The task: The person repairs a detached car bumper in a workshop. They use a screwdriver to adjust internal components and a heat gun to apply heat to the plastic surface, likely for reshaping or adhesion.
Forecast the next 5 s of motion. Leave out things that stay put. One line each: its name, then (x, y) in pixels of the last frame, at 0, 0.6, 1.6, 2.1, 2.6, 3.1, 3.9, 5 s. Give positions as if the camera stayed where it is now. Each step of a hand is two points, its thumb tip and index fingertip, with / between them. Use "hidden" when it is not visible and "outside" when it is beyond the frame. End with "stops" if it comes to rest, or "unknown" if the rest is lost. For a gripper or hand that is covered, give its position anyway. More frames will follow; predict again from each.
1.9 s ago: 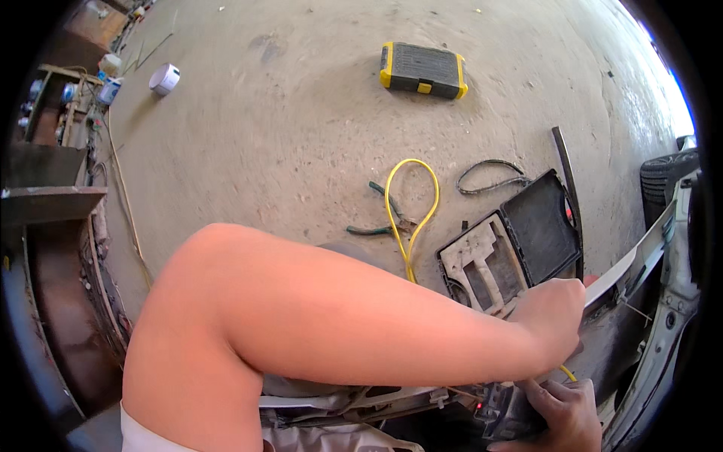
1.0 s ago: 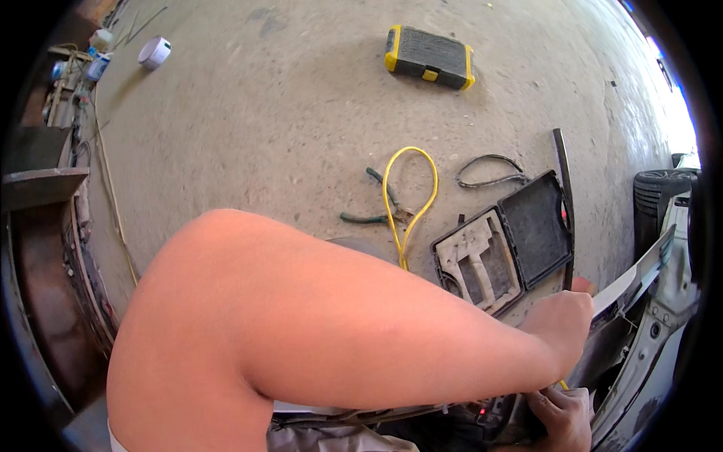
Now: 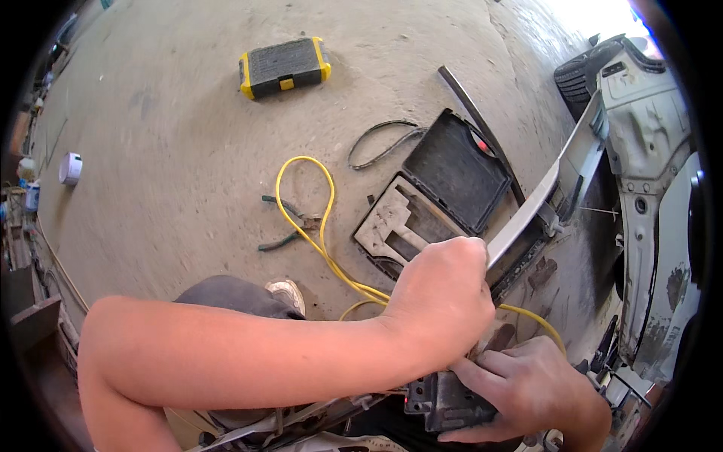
long grey plastic bumper panel: (505, 266) (501, 270) (499, 262) (481, 267) (474, 246) (461, 199) (511, 212) (498, 257)
black corded plastic welding heat gun: (452, 401) (446, 399) (453, 374) (466, 387) (433, 294) (449, 235) (489, 273) (489, 273)
left hand: (467, 276)/(464, 279) (467, 274)/(464, 274) (470, 265)/(470, 263) (462, 271)/(456, 273) (468, 268)/(457, 263) (455, 238)/(443, 233) (513, 229)/(498, 210) (379, 400)/(392, 384)
right hand: (448, 432)/(459, 368) (447, 433)/(460, 366) (470, 419)/(463, 354) (482, 426)/(492, 362) (427, 305)/(440, 281) (437, 241)/(458, 235) (480, 272)/(476, 237) (503, 339)/(495, 323)

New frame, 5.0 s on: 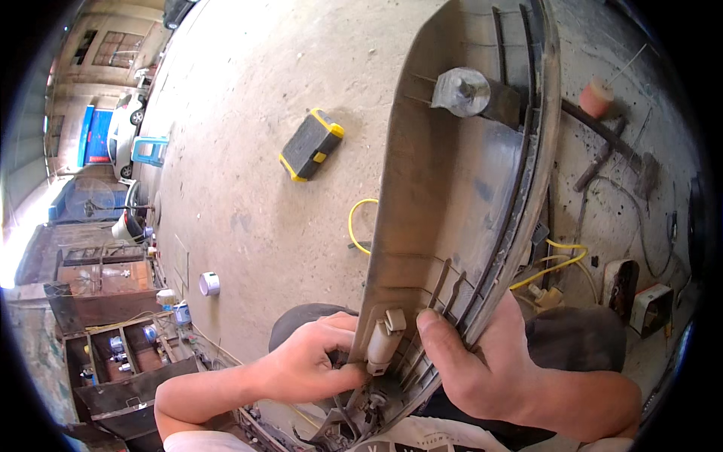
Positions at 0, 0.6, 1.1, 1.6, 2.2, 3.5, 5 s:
long grey plastic bumper panel: (446, 226) (436, 231) (431, 234) (430, 235) (428, 235) (431, 234) (434, 234)
left hand: (359, 375)/(375, 364) (358, 378)/(372, 366) (352, 380)/(375, 364) (352, 382)/(374, 362) (360, 378)/(371, 364) (365, 384)/(375, 349) (352, 386)/(360, 378)
right hand: (428, 318)/(417, 301) (422, 316)/(410, 302) (418, 322)/(426, 264) (418, 319)/(425, 268) (416, 314)/(406, 296) (418, 312)/(405, 294) (415, 310)/(409, 285)

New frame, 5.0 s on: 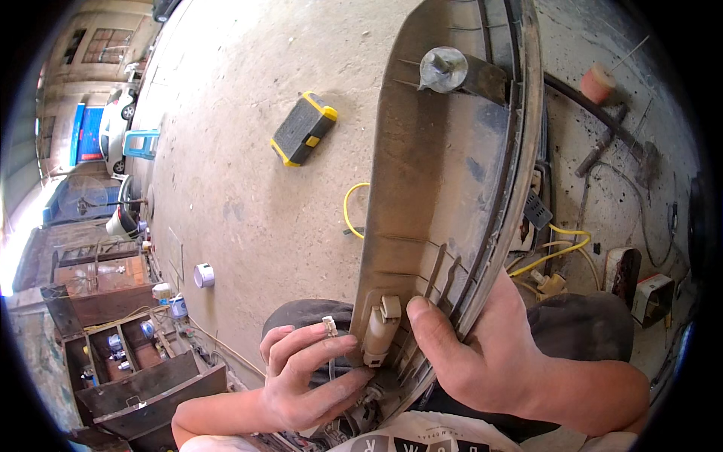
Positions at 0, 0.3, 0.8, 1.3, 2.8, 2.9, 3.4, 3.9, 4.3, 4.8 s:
long grey plastic bumper panel: (436, 217) (435, 219) (438, 218) (434, 220) (418, 213) (415, 214) (420, 213) (424, 213) (426, 213) (420, 216)
left hand: (351, 384)/(359, 375) (352, 381)/(359, 371) (275, 323)/(267, 307) (365, 377)/(366, 347) (355, 366)/(375, 346) (355, 367)/(375, 346) (359, 369)/(373, 344) (378, 364)/(384, 341) (384, 358)/(386, 339) (375, 368)/(372, 339)
right hand: (419, 304)/(411, 275) (418, 302)/(413, 275) (420, 307)/(418, 280) (416, 306)/(410, 271) (413, 298)/(408, 254) (411, 298)/(408, 254) (413, 296)/(409, 254) (420, 291)/(418, 248) (419, 292)/(434, 224) (411, 298)/(410, 253)

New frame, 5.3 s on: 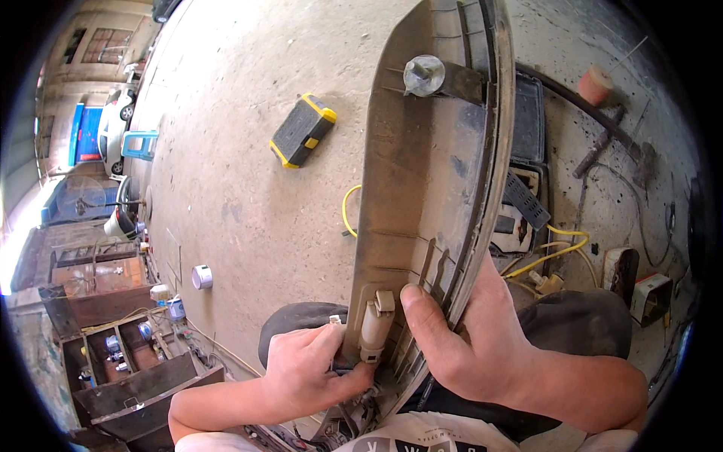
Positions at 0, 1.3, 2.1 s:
left hand: (366, 366)/(342, 348) (351, 358)/(358, 322) (354, 363)/(372, 342)

